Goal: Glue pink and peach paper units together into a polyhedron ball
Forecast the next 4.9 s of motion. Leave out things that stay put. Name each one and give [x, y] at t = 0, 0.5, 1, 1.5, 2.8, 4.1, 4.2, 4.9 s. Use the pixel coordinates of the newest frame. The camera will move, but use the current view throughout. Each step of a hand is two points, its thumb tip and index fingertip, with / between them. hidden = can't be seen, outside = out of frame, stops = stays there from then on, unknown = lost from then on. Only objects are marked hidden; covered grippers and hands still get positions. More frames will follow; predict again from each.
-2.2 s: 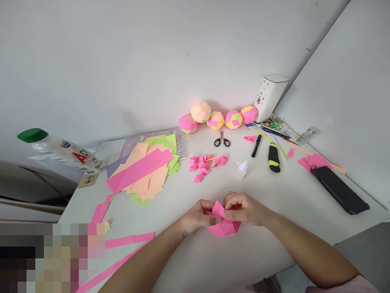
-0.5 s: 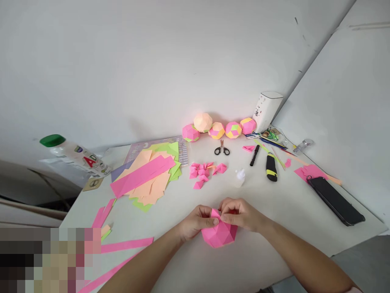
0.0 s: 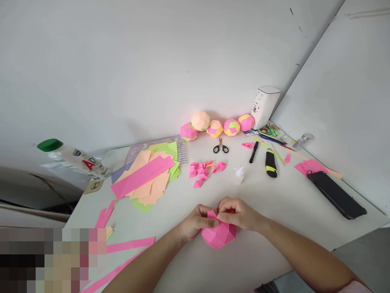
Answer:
unfinished pink and peach paper ball: [219, 233] [214, 230] [215, 228] [220, 231] [208, 208] [218, 202] [217, 204] [196, 189]
left hand: [219, 224]/[213, 228] [216, 215]/[211, 224] [213, 205]/[209, 219] [215, 224]/[214, 230] [194, 189]/[217, 192] [209, 201]/[220, 189] [207, 199]/[216, 187] [187, 183]/[202, 180]
right hand: [217, 216]/[222, 223] [220, 200]/[219, 207] [219, 210]/[227, 215] [219, 212]/[229, 219] [228, 213]/[221, 201] [225, 197]/[222, 203] [225, 202]/[219, 197] [223, 195]/[220, 191]

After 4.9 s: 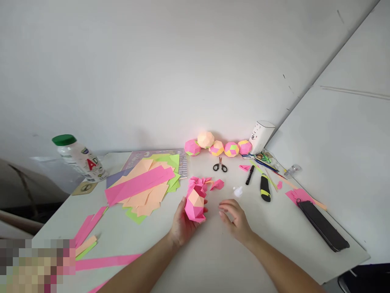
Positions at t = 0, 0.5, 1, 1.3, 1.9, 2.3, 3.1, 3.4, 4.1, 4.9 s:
unfinished pink and peach paper ball: [196, 204] [199, 207] [204, 221] [204, 219] [197, 222] [198, 223] [196, 226] [197, 227] [199, 233] [198, 238]
small clear glue bottle: [238, 194] [238, 194] [238, 194] [238, 194] [238, 194] [238, 194] [238, 194] [238, 194] [234, 199] [237, 206]
small folded pink paper unit: [219, 185] [211, 183] [218, 197] [224, 208] [217, 213] [218, 211] [219, 213] [230, 215] [230, 214] hidden
left hand: [188, 197]/[202, 196] [191, 197]/[205, 197] [197, 206]/[212, 204] [197, 204]/[213, 205] [192, 200]/[210, 205] [195, 203]/[211, 206] [195, 203]/[213, 210] [196, 204]/[213, 211] [201, 210]/[216, 216] [201, 211]/[216, 223]
right hand: [222, 213]/[218, 209] [212, 191]/[208, 190] [219, 214]/[213, 212] [235, 205]/[229, 203] [221, 212]/[217, 212] [224, 209]/[219, 212] [223, 214]/[215, 218] [236, 209]/[228, 206] [231, 203]/[234, 194] [232, 203]/[239, 207]

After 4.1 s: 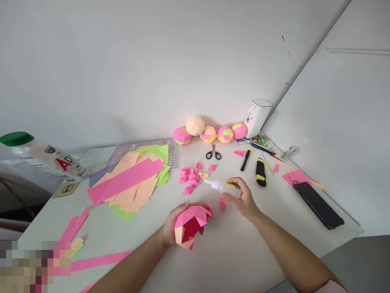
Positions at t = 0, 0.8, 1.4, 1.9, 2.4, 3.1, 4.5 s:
small clear glue bottle: [227, 188] [230, 195] stops
left hand: [192, 202]/[208, 207] [192, 203]/[208, 214] [191, 203]/[208, 216] [192, 203]/[208, 214] [192, 202]/[209, 213] stops
right hand: [223, 192]/[227, 183] [224, 193]/[232, 196] [224, 195]/[232, 197] [226, 193]/[232, 195] [225, 189]/[232, 194] [225, 192]/[229, 192] [224, 196]/[228, 193]

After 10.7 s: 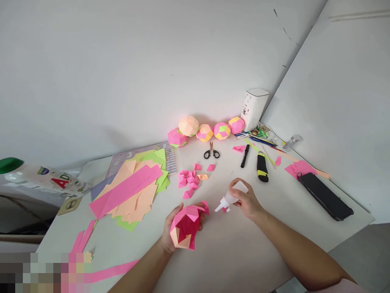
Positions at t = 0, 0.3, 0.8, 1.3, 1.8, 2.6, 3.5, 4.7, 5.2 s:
small clear glue bottle: [233, 195] [233, 195] [233, 195] [233, 194] [233, 194] [233, 194] [232, 194] [211, 222] [205, 239]
right hand: [229, 189]/[232, 190] [228, 189]/[231, 190] [228, 189]/[232, 190] [228, 188]/[232, 190] [228, 189]/[232, 190] [228, 189]/[231, 190] [228, 189]/[231, 190] [210, 202]/[208, 210] [201, 222]/[200, 227]

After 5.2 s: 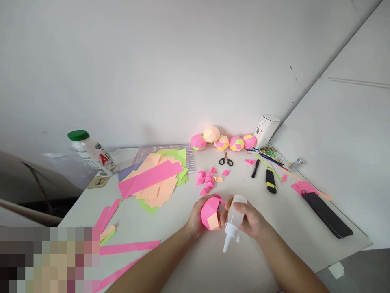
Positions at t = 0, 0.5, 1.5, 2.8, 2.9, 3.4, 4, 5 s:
unfinished pink and peach paper ball: [211, 213] [219, 210] [224, 214] [214, 219] stops
small clear glue bottle: [235, 218] [243, 214] [248, 218] [252, 203] [251, 202] [250, 201] [248, 200] [247, 202]
left hand: [208, 194]/[219, 198] [213, 196]/[223, 196] [223, 213]/[229, 201] [209, 199]/[221, 210] stops
right hand: [233, 203]/[229, 210] [242, 206]/[239, 207] [241, 217]/[243, 215] [250, 197]/[249, 198] [250, 196]/[250, 198] [249, 193]/[248, 196] [247, 192]/[246, 196] [245, 192]/[245, 200]

